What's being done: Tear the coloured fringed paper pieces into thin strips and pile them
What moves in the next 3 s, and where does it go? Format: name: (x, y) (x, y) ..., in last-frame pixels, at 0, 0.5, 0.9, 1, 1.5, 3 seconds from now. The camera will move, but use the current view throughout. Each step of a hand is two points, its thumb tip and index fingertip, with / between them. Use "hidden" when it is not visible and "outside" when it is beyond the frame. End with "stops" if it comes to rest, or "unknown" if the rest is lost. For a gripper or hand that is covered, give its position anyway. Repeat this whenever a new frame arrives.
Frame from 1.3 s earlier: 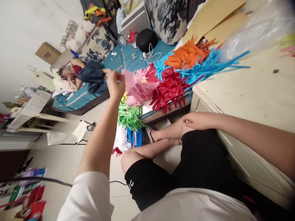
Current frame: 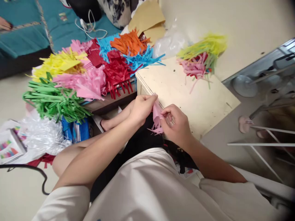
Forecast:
pink fringed paper sheet: (157, 117) (182, 122) (183, 136) (183, 137) (183, 120) (187, 117)
left hand: (161, 90)/(148, 106) (174, 117)/(174, 104) (186, 121)/(185, 109) (183, 121)/(183, 112) (171, 118)/(169, 110) (172, 118)/(174, 117)
right hand: (162, 116)/(162, 116) (187, 111)/(190, 113) (184, 120)/(198, 125) (183, 121)/(194, 123) (190, 109)/(192, 108) (205, 117)/(190, 110)

